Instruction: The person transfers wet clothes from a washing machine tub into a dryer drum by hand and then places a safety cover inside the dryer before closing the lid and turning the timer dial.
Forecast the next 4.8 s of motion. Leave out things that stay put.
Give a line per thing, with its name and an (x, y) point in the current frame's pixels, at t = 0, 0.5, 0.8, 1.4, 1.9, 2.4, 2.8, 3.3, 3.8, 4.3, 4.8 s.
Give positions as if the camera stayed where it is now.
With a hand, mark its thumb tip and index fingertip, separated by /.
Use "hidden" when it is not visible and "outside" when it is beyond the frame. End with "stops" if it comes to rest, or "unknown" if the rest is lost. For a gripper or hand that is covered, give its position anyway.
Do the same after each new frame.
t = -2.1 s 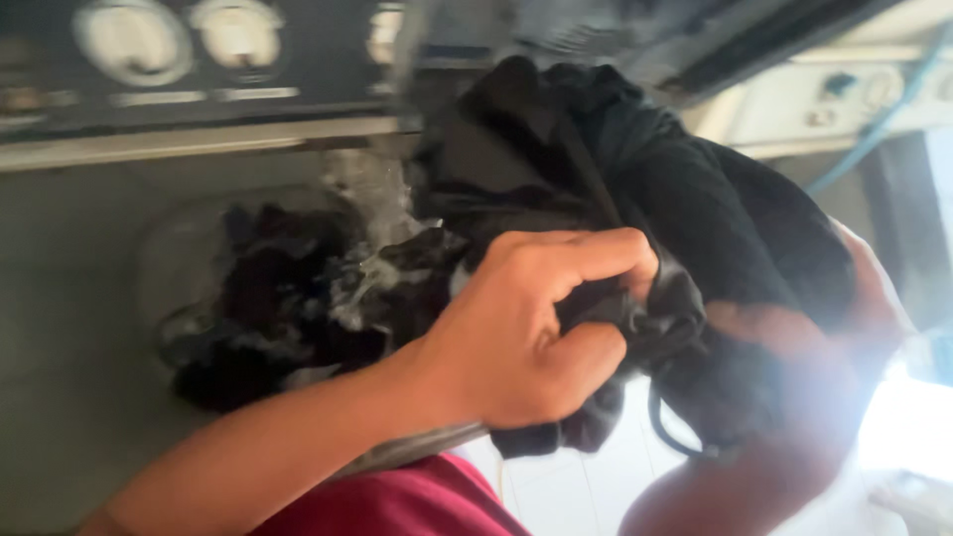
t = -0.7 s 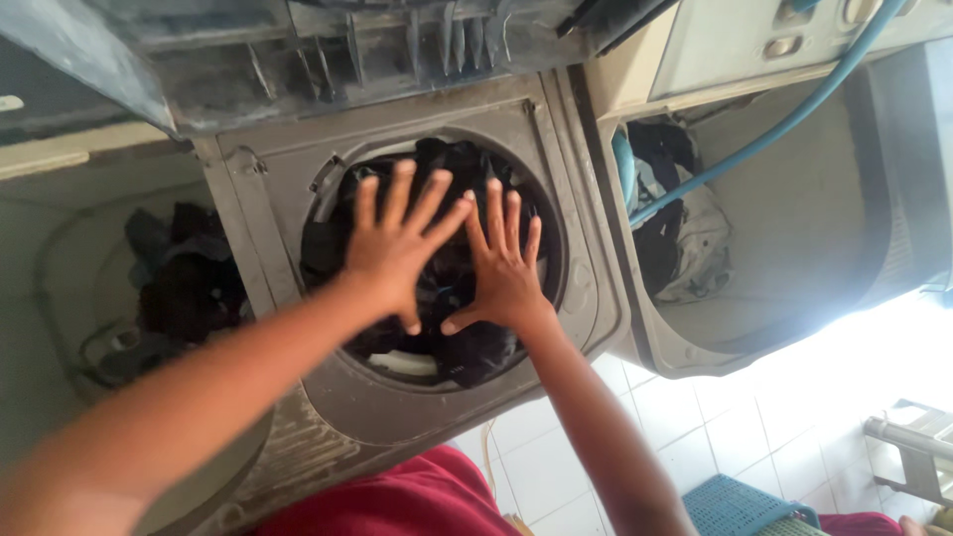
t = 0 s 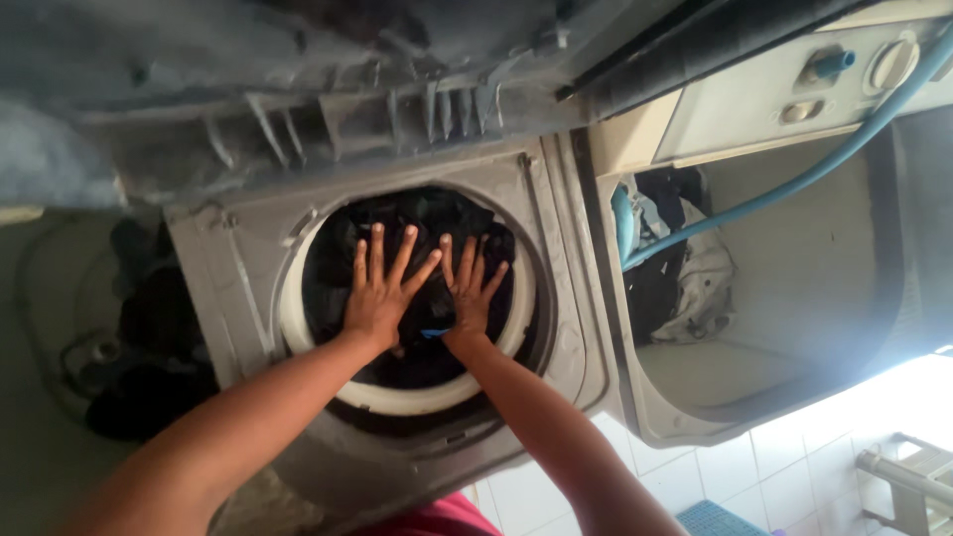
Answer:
bundle of wet black clothes: (414, 286) (410, 296) (414, 302) (407, 296) (416, 302) (425, 291) (291, 319) stops
dark brown garment: (156, 316) (156, 316) (156, 316) (156, 316) (156, 316) (156, 316) (156, 316) (156, 316) (237, 321) (279, 328) (184, 435)
left hand: (402, 348)/(437, 249) (417, 329)/(419, 227) (410, 322)/(430, 213) (376, 376)/(409, 247) (358, 357)/(415, 244) (301, 347)/(290, 306) outside (152, 407)/(123, 377) (270, 412)/(247, 382) (261, 413)/(239, 387) (163, 393)/(196, 413)
right hand: (434, 326)/(448, 242) (460, 267)/(457, 230) (427, 239)/(457, 191) (436, 290)/(460, 203) (462, 331)/(449, 237) (460, 284)/(471, 225) (409, 294)/(383, 258) (195, 333)/(132, 294) (232, 299)/(190, 297) (296, 354)/(302, 353) (93, 513)/(140, 480)

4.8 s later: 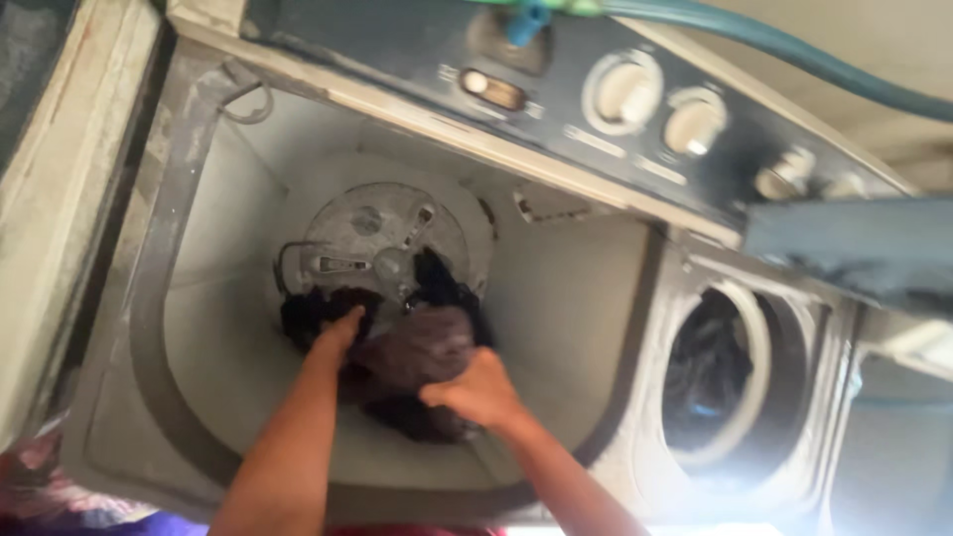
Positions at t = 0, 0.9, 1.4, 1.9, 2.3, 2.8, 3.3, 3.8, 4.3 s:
dark brown garment: (414, 357) (883, 408) (691, 357) (671, 350) (729, 359) (744, 398) (755, 370) (798, 449) (798, 449)
black and grey garment: (417, 417) hidden hidden hidden (861, 373) (845, 341) (687, 286) (557, 247) (671, 296)
left hand: (362, 303)/(356, 329) (773, 268)/(739, 255) (626, 271)/(597, 248) (512, 301)/(508, 317) (820, 339)/(837, 285) (842, 387)/(904, 340) (724, 338)/(726, 288) (526, 200)/(500, 217) (701, 318)/(708, 261)
right hand: (430, 399)/(449, 390) (914, 486)/(895, 464) (715, 382)/(666, 366) (712, 383)/(665, 368) (726, 384)/(685, 365) (716, 399)/(679, 385) (717, 392)/(688, 402) (771, 416)/(778, 419) (696, 379)/(697, 379)

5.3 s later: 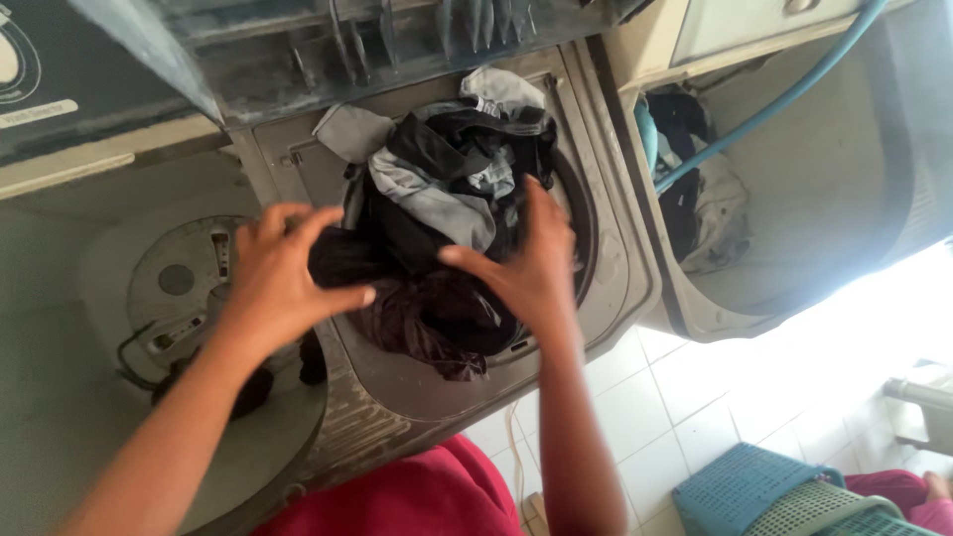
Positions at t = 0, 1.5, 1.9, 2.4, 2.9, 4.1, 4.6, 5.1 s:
dark brown garment: (424, 328) (424, 328) (424, 328) (422, 341) hidden (423, 307) hidden hidden
black and grey garment: (447, 186) (503, 209) (482, 239) (452, 242) (448, 248) (463, 243) (462, 250) (456, 249)
left hand: (367, 295)/(335, 213) (422, 227)/(390, 162) (441, 307)/(508, 147) (434, 355)/(476, 232) (435, 286)/(467, 230) (457, 263)/(453, 174) (435, 339)/(426, 217) (415, 300)/(436, 214)
right hand: (455, 250)/(532, 186) (589, 250)/(568, 266) (528, 302)/(572, 149) (471, 347)/(478, 221) (473, 274)/(472, 222) (455, 187)/(487, 146) (512, 286)/(505, 177) (501, 298)/(504, 194)

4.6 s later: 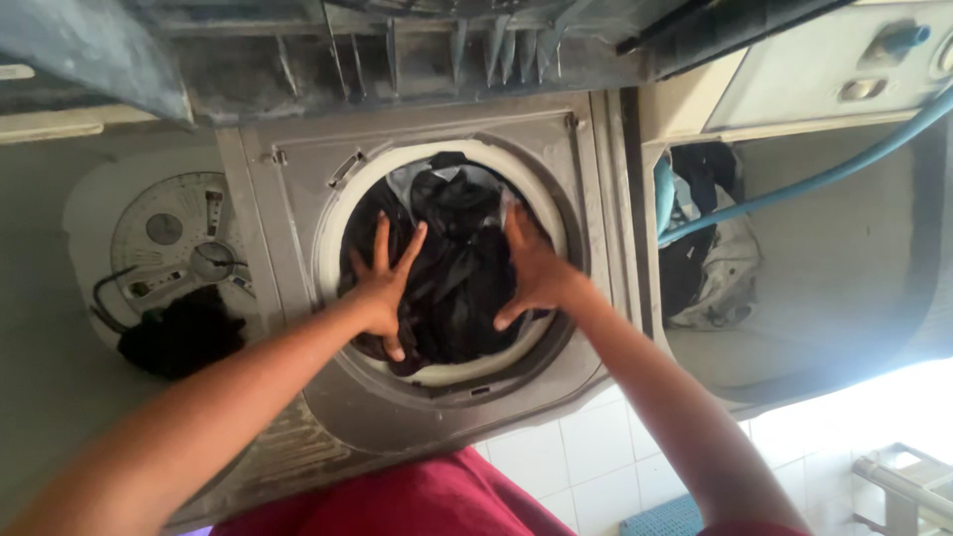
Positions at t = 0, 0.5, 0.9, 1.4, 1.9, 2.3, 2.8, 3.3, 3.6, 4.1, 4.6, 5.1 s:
black and grey garment: (447, 268) (444, 260) (447, 250) (427, 230) (427, 230) (427, 230) (427, 230) (427, 230) hidden hidden hidden hidden
black clothes with drawstrings: (182, 333) (182, 333) (182, 333) (182, 333) (249, 316) (267, 318) (265, 316) outside outside (407, 221) (400, 221) (407, 231)
left hand: (401, 355)/(416, 225) (389, 308)/(428, 224) (290, 357)/(268, 320) (84, 341)/(39, 301) (233, 331)/(183, 313) (254, 327)/(214, 341) (261, 358)/(250, 357) outside unknown
right hand: (491, 318)/(509, 197) (482, 317)/(508, 209) (492, 321)/(502, 207) (210, 284)/(189, 255) (344, 272)/(366, 240) (336, 281)/(362, 262) (288, 329)/(306, 315) (152, 364)/(185, 369) (517, 392)/(519, 382) (489, 240)/(493, 252) (517, 292)/(556, 278) (422, 316)/(453, 176)

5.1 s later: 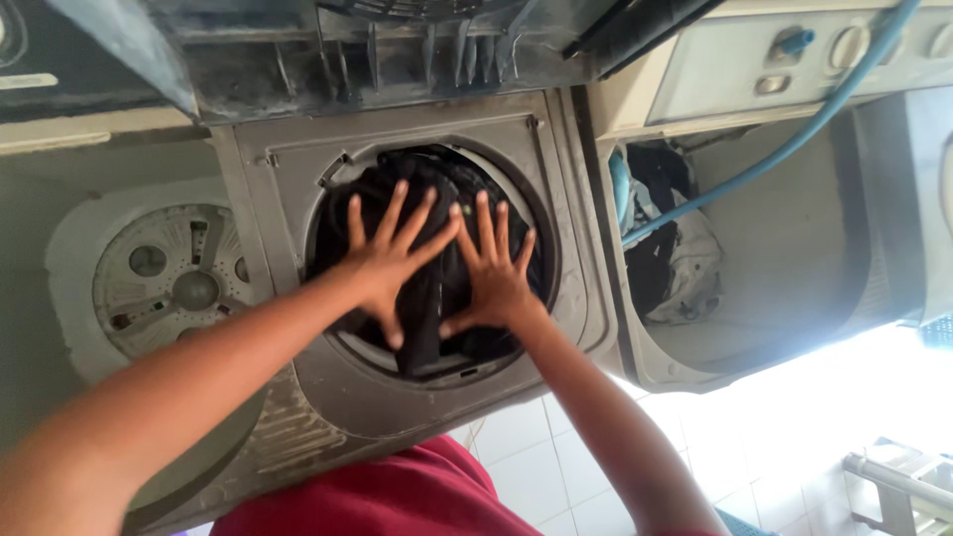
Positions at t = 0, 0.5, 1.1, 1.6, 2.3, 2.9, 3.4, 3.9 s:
left hand: (389, 351)/(455, 223) (411, 323)/(453, 234) (426, 213)/(418, 166) (433, 197)/(428, 172) (394, 320)/(410, 197) (402, 318)/(417, 226) (366, 342)/(413, 218) (370, 303)/(407, 233)
right hand: (442, 337)/(461, 210) (435, 318)/(451, 213) (459, 206)/(450, 175) (455, 198)/(454, 175) (461, 204)/(472, 173) (485, 267)/(456, 221) (500, 282)/(449, 195) (444, 320)/(451, 236)

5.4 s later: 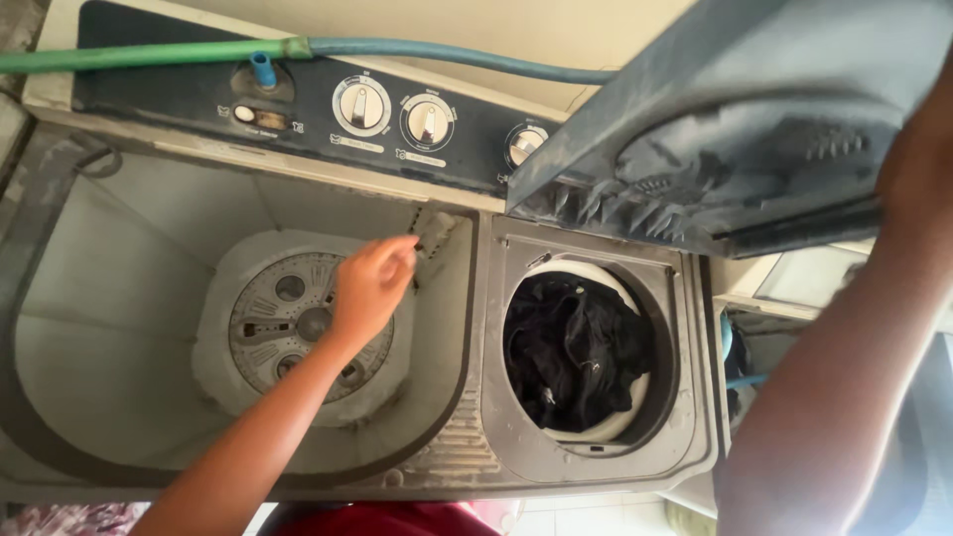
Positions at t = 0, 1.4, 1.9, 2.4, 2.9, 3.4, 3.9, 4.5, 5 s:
black clothes with drawstrings: (578, 351) (578, 351) (578, 351) (578, 351) (611, 355) (640, 357) (603, 358) hidden hidden
round cream safety cover: hidden outside outside (119, 329) (589, 375) (595, 355) (607, 322) (608, 330) (614, 332)
dark grey dryer lid: hidden (650, 208) (624, 226) (694, 162) (647, 185) (631, 187) stops
left hand: (411, 255)/(414, 238) (58, 232)/(52, 245) outside (152, 308)/(137, 291) (572, 366)/(573, 350) (539, 350)/(544, 329) (542, 325)/(538, 306) (595, 346)/(598, 335) (589, 327)/(596, 301)

